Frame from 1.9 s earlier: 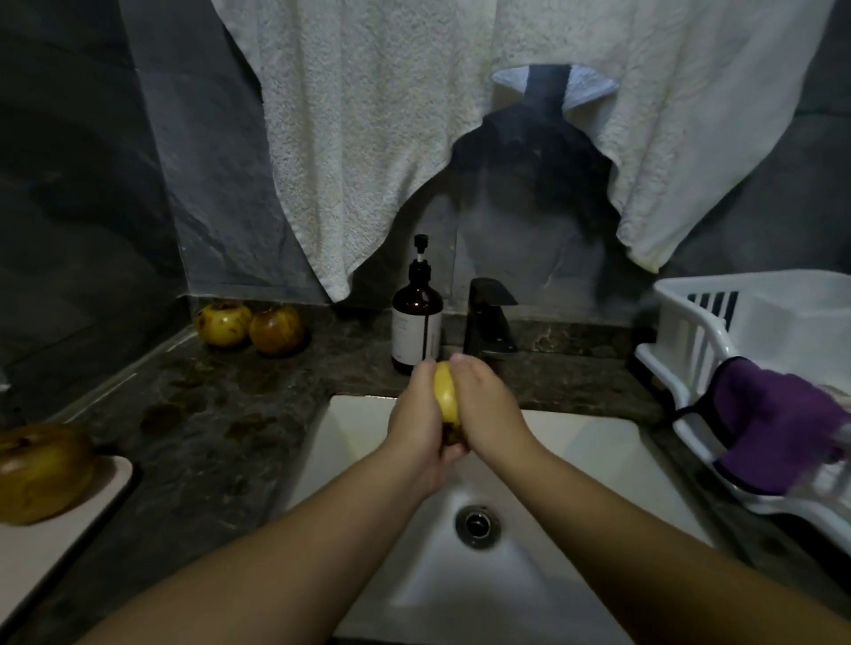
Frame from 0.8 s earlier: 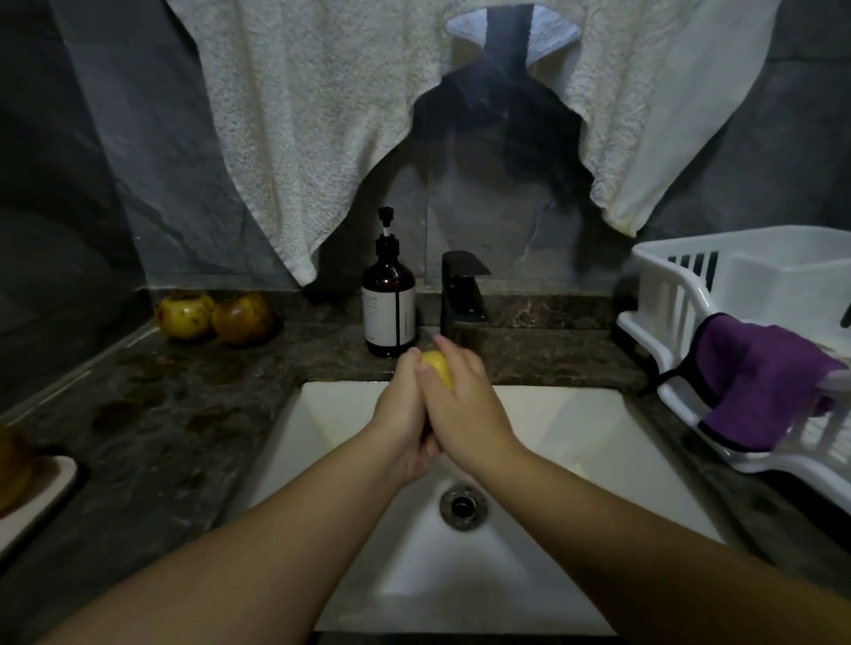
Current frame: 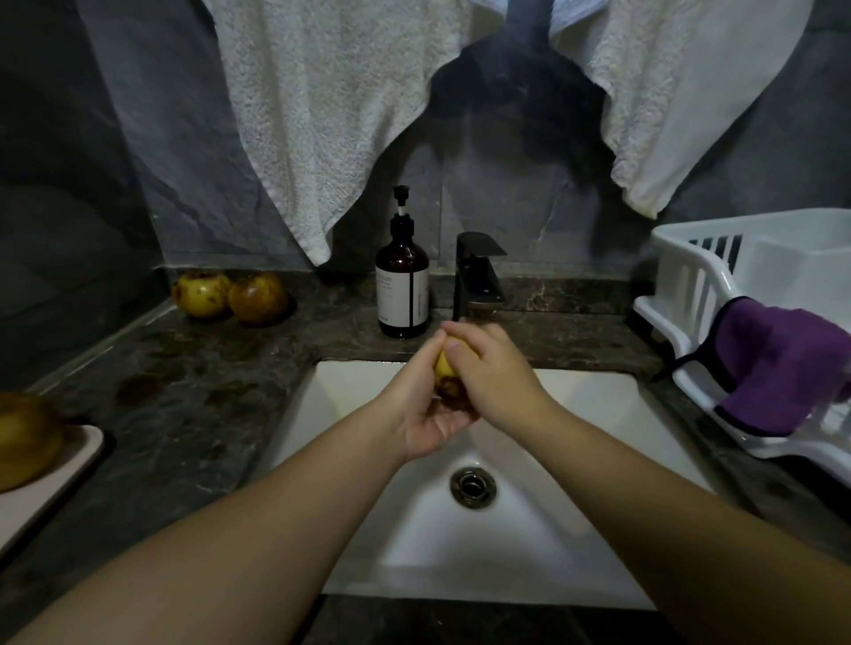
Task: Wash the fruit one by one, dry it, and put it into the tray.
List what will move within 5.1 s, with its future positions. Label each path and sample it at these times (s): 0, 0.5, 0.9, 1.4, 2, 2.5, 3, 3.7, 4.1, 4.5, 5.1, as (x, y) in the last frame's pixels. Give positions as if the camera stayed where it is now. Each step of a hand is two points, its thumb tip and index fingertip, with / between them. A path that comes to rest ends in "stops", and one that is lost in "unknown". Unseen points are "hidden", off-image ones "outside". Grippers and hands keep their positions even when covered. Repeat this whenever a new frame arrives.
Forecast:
yellow fruit with a brown patch: (451, 371) (450, 384) (455, 376) (459, 378) (454, 385) (452, 383) (449, 362) (464, 388) (453, 386) (471, 373) (475, 374)
left hand: (459, 331)/(487, 365) (458, 332)/(482, 380) (459, 327)/(478, 386) (466, 332)/(480, 391) (456, 333)/(480, 388) (455, 334)/(474, 391) (441, 321)/(473, 368) (475, 342)/(484, 383) (462, 330)/(471, 358) (466, 321)/(471, 348) (475, 335)/(485, 370)
right hand: (449, 335)/(439, 322) (451, 329)/(432, 325) (463, 327)/(441, 322) (465, 331)/(444, 329) (456, 327)/(440, 323) (449, 329)/(439, 326) (450, 342)/(463, 319) (464, 346)/(445, 338) (459, 334)/(437, 332) (473, 322)/(451, 333) (484, 323)/(469, 326)

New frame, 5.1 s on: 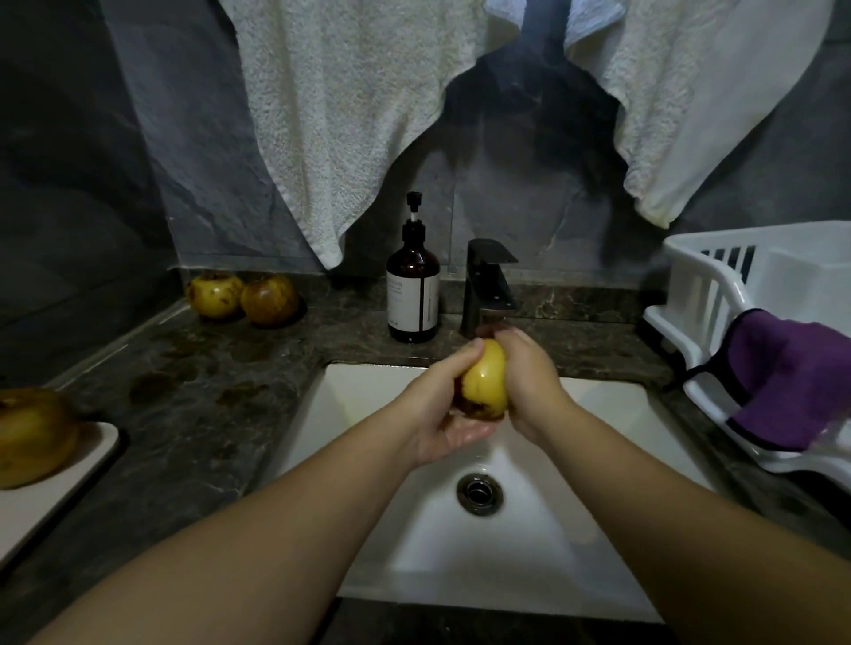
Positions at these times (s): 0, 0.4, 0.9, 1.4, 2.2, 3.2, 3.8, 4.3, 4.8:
yellow fruit with a brown patch: (484, 380) (476, 377) (462, 391) (470, 386) (474, 387) (465, 384) (453, 373) (468, 373) (479, 369)
left hand: (485, 342)/(494, 376) (479, 343)/(488, 359) (462, 339)/(486, 356) (463, 344)/(484, 360) (463, 343)/(488, 361) (467, 338)/(480, 360) (440, 339)/(468, 373) (473, 343)/(480, 363) (484, 333)/(478, 360)
right hand: (494, 330)/(478, 333) (485, 333)/(469, 343) (458, 331)/(453, 334) (473, 339)/(459, 349) (471, 332)/(461, 339) (462, 338)/(459, 334) (471, 357)/(464, 338) (488, 346)/(479, 336) (492, 281)/(491, 276)

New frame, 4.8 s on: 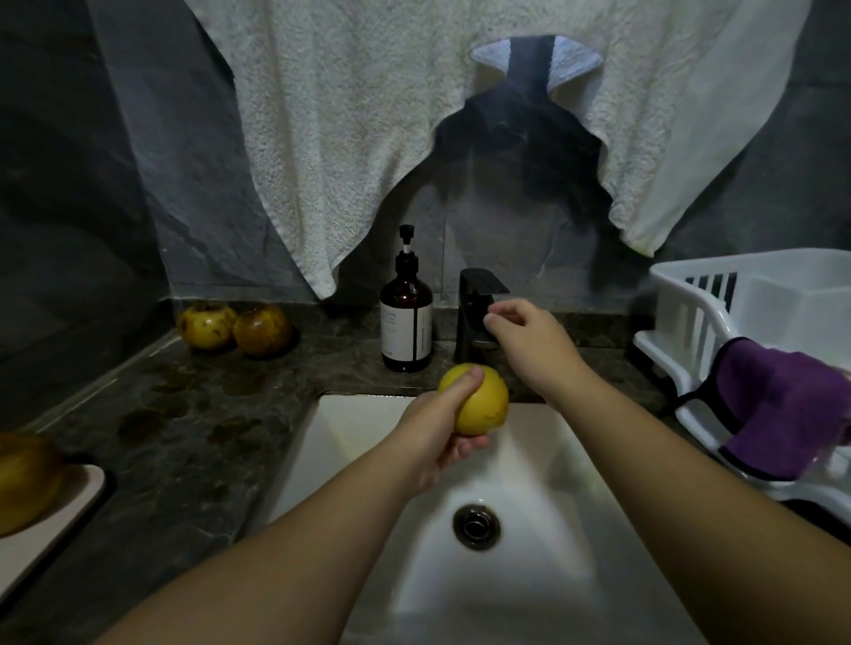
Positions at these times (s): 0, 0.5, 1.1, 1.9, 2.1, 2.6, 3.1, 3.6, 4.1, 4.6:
yellow fruit with a brown patch: (473, 399) (476, 399) (478, 397) (484, 418) (488, 418) (492, 418) (491, 417) (493, 421) (487, 424) (486, 420)
right hand: (485, 311)/(484, 306) (489, 312)/(490, 286) (485, 312)/(491, 273) (479, 383)/(475, 389) (483, 375)/(469, 411) (489, 372)/(485, 390) (492, 370)/(487, 384) (495, 367)/(487, 384) (482, 381)/(481, 393) (480, 379)/(479, 390)

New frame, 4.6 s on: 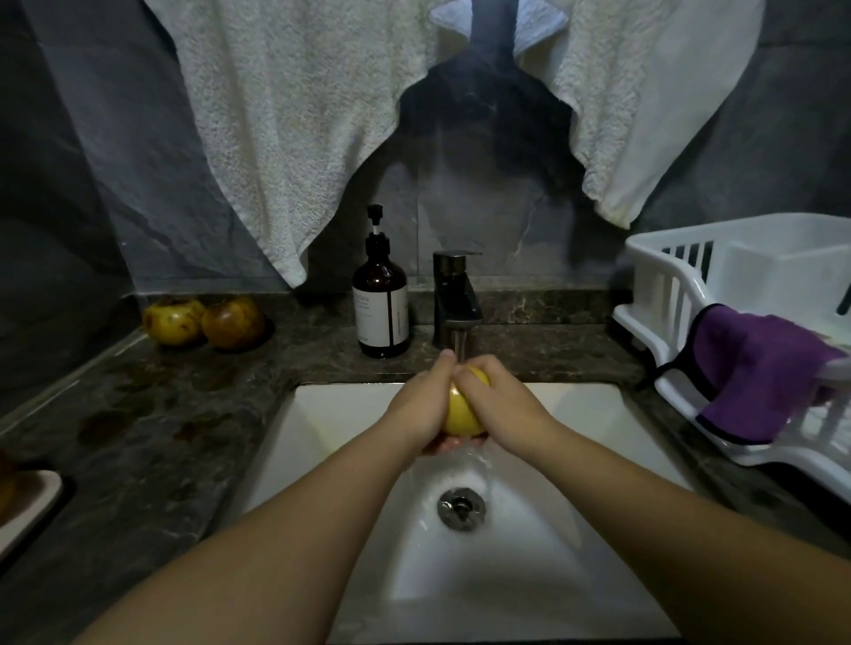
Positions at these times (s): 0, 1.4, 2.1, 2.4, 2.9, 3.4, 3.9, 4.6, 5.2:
left hand: (453, 346)/(459, 380) (439, 339)/(450, 365) (443, 350)/(445, 381) (441, 358)/(453, 386) (443, 364)/(458, 405) (440, 367)/(460, 391) (442, 368)/(463, 394) (443, 355)/(464, 400) (463, 362)/(472, 391)
right hand: (457, 361)/(457, 373) (448, 346)/(446, 370) (444, 358)/(444, 370) (442, 356)/(450, 364) (433, 422)/(449, 354) (447, 411)/(445, 362) (448, 416)/(447, 373) (442, 408)/(457, 354) (460, 348)/(459, 364)

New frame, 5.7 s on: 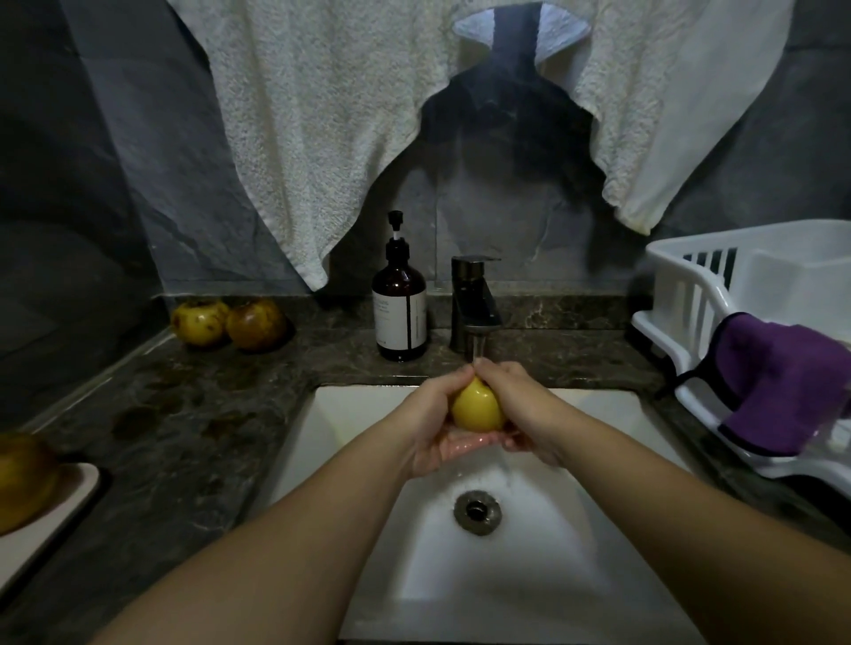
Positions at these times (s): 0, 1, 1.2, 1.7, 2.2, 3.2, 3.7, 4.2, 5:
yellow fruit with a brown patch: (477, 403) (475, 392) (479, 394) (472, 388) (474, 389) (475, 390) (475, 400) (489, 437) (503, 429)
left hand: (481, 370)/(489, 399) (489, 379)/(451, 366) (469, 355)/(470, 374) (477, 366)/(470, 360) (477, 348)/(468, 364) (488, 370)/(477, 388) (495, 383)/(478, 404) (519, 474)/(474, 414) (545, 460)/(486, 397)
right hand: (476, 354)/(478, 371) (476, 352)/(475, 378) (479, 362)/(470, 380) (483, 346)/(469, 376) (482, 345)/(476, 359) (514, 301)/(497, 293) (480, 302)/(469, 283) (567, 476)/(549, 444) (593, 443)/(593, 444)

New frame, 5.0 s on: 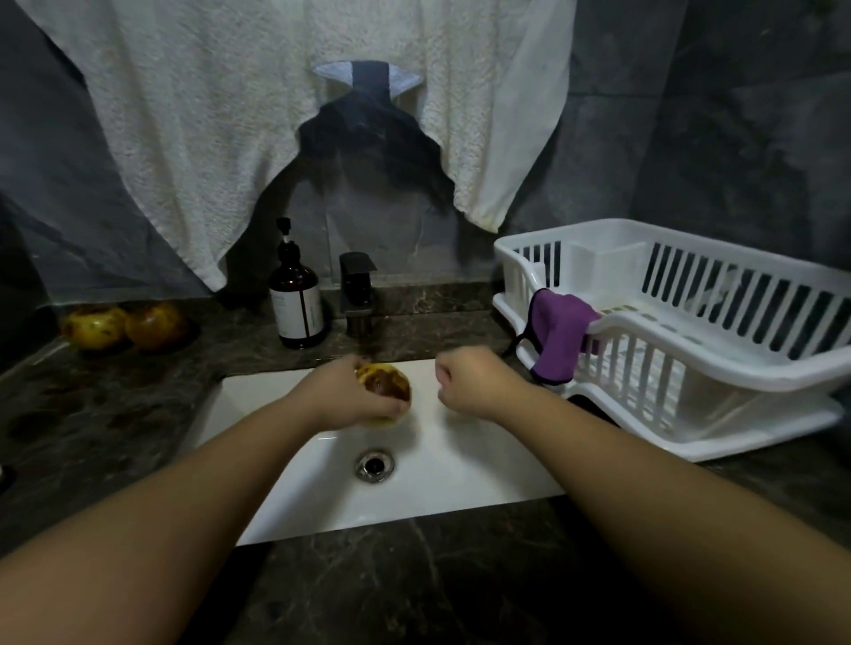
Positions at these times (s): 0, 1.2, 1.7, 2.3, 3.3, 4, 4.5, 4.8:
yellow fruit with a brown patch: (382, 391) (391, 343) (329, 379) (327, 358) (336, 371) stops
purple cloth with black trim: (560, 334) (417, 318) (347, 354) (353, 348) (363, 365) (357, 357) (362, 371) (357, 363)
left hand: (407, 408)/(371, 370) (392, 323)/(396, 329) (326, 343)/(349, 350) (335, 340)/(351, 345) (323, 335)/(353, 352) (339, 339)/(354, 356) (350, 349)/(361, 358) (345, 344)/(362, 360)
right hand: (447, 393)/(444, 393) (406, 291)/(412, 279) (333, 342)/(330, 325) (345, 338)/(340, 317) (356, 336)/(344, 330) (347, 340)/(343, 327) (358, 340)/(352, 333) (355, 337)/(348, 330)

